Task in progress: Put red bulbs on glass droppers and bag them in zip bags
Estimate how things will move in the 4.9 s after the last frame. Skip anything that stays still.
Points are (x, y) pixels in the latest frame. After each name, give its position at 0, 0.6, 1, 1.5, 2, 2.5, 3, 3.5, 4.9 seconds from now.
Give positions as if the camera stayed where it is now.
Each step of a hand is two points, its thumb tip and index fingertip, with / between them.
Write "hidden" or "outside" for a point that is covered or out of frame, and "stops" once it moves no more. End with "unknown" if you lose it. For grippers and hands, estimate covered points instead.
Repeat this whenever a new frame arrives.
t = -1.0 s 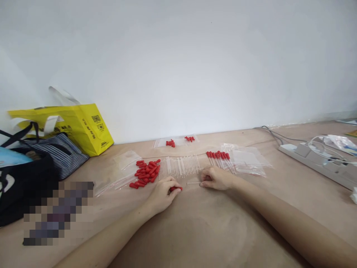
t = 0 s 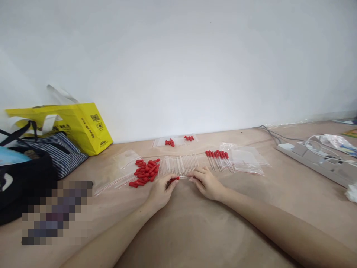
red rubber bulb: (175, 179) (176, 181) (178, 184) (178, 185) (178, 187) (176, 186) (178, 187) (201, 151) hidden
clear glass dropper tube: (187, 178) (187, 181) (188, 183) (188, 184) (189, 185) (188, 183) (189, 185) (207, 158) hidden
left hand: (177, 181)/(179, 181) (177, 183)/(180, 183) (180, 185)/(182, 186) (180, 186)/(184, 179) (182, 187)/(185, 186) (182, 186)/(183, 181) (183, 186)/(183, 187) (176, 182)/(178, 175) (152, 161)/(154, 163)
right hand: (191, 180)/(187, 178) (194, 183)/(186, 184) (194, 183)/(187, 184) (190, 183)/(189, 183) (190, 185)/(190, 186) (189, 183)/(189, 185) (189, 186)/(189, 187) (205, 156)/(207, 161) (196, 161)/(199, 159)

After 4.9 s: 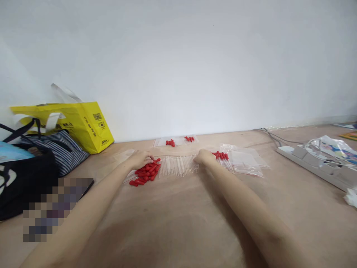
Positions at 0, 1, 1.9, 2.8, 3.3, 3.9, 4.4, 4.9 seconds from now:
red rubber bulb: (152, 158) (179, 186) (177, 181) (180, 187) (179, 189) (179, 187) (201, 150) (204, 154)
clear glass dropper tube: (197, 162) (188, 179) (188, 182) (190, 186) (190, 187) (190, 186) (208, 158) (210, 163)
left hand: (153, 160)/(155, 162) (179, 186)/(182, 188) (178, 183)/(181, 183) (182, 187)/(182, 190) (182, 188)/(183, 191) (181, 188)/(181, 190) (180, 188)/(180, 173) (178, 186)/(180, 182)
right hand: (197, 162)/(199, 159) (197, 180)/(189, 178) (193, 186)/(188, 186) (196, 186)/(190, 189) (193, 187)/(188, 192) (193, 186)/(188, 188) (207, 160)/(208, 163) (213, 158)/(214, 160)

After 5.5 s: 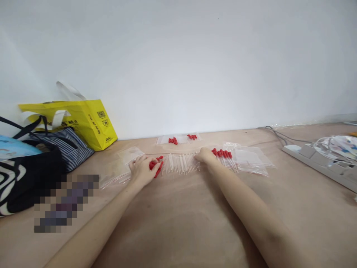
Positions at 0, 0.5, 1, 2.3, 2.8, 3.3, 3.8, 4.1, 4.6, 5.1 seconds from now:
red rubber bulb: (153, 163) (153, 164) (156, 160) (180, 179) (182, 183) (181, 184) (181, 181) (181, 181) (182, 184) (202, 153)
clear glass dropper tube: (198, 162) (198, 161) (201, 161) (190, 179) (192, 182) (192, 183) (191, 181) (191, 181) (192, 184) (208, 161)
left hand: (160, 164)/(157, 165) (159, 165)/(157, 167) (159, 163)/(159, 163) (181, 179)/(184, 181) (183, 184)/(185, 186) (184, 184)/(185, 188) (181, 182)/(184, 178) (182, 182)/(185, 180) (183, 184)/(186, 184) (174, 177)/(174, 167)
right hand: (197, 159)/(199, 157) (197, 155)/(199, 156) (201, 161)/(203, 164) (196, 181)/(187, 179) (198, 183)/(187, 182) (195, 184)/(186, 184) (194, 180)/(192, 180) (194, 180)/(192, 180) (194, 183)/(194, 185) (206, 155)/(209, 161)

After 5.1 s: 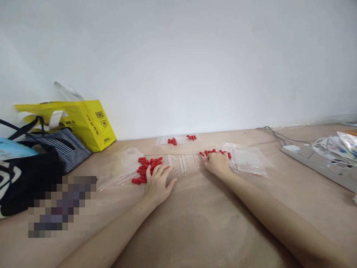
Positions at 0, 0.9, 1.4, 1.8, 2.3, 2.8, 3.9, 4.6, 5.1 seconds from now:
red rubber bulb: hidden (156, 155) (157, 152) (176, 177) (177, 182) (177, 183) (179, 184) stops
clear glass dropper tube: hidden (197, 161) (196, 161) (197, 176) (191, 179) (189, 183) stops
left hand: (173, 178)/(173, 168) (163, 158)/(159, 157) (162, 152)/(160, 155) (177, 179)/(181, 176) (179, 185)/(178, 179) (181, 184)/(184, 181) (182, 185)/(183, 185) (183, 186)/(183, 188) (183, 186)/(185, 187)
right hand: (206, 156)/(209, 162) (195, 160)/(199, 159) (194, 157)/(197, 159) (197, 175)/(198, 179) (195, 181)/(193, 182) (192, 185)/(190, 186) (192, 184)/(191, 185) (191, 185)/(189, 186) (190, 185)/(191, 188)

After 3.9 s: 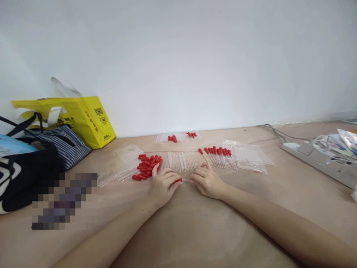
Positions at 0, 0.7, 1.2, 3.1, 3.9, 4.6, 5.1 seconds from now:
red rubber bulb: (178, 180) (178, 182) (180, 182) hidden (200, 150) stops
clear glass dropper tube: (189, 180) (189, 181) (190, 180) hidden (205, 159) stops
red rubber bulb: hidden hidden hidden (154, 151) (183, 182) (179, 177) (178, 179)
left hand: (181, 181)/(182, 181) (182, 183)/(182, 185) (183, 183)/(185, 183) (151, 153)/(153, 152) (182, 182)/(186, 182) (180, 179)/(181, 179) (180, 180)/(181, 180)

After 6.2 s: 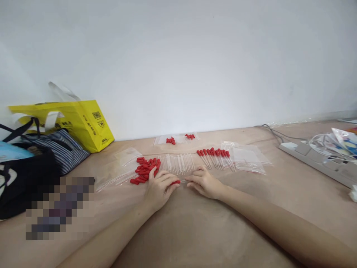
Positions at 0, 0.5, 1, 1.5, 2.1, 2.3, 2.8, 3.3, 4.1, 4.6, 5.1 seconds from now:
red rubber bulb: (176, 182) (178, 184) (178, 184) (178, 182) (200, 153) (201, 153) hidden hidden (198, 153) stops
clear glass dropper tube: (187, 181) (188, 183) (188, 183) (189, 180) (206, 160) (207, 160) hidden hidden (204, 161) stops
red rubber bulb: hidden hidden hidden hidden hidden hidden (152, 158) (155, 161) (177, 181) stops
clear glass dropper tube: hidden hidden hidden hidden hidden hidden (193, 161) (192, 161) (193, 171) (188, 179) (188, 181)
left hand: (179, 184)/(180, 182) (180, 185)/(183, 184) (181, 186)/(183, 186) (180, 183)/(181, 178) (176, 182)/(178, 178) (174, 179)/(175, 178) (160, 158)/(155, 161) (162, 163)/(157, 165) (177, 183)/(178, 181) stops
right hand: (188, 184)/(185, 182) (190, 182)/(188, 184) (189, 183)/(189, 186) (190, 180)/(191, 181) (206, 156)/(208, 157) (207, 157)/(208, 157) (195, 160)/(197, 158) (192, 161)/(194, 160) (197, 172)/(191, 173) (194, 182)/(188, 180) (193, 185)/(187, 184)

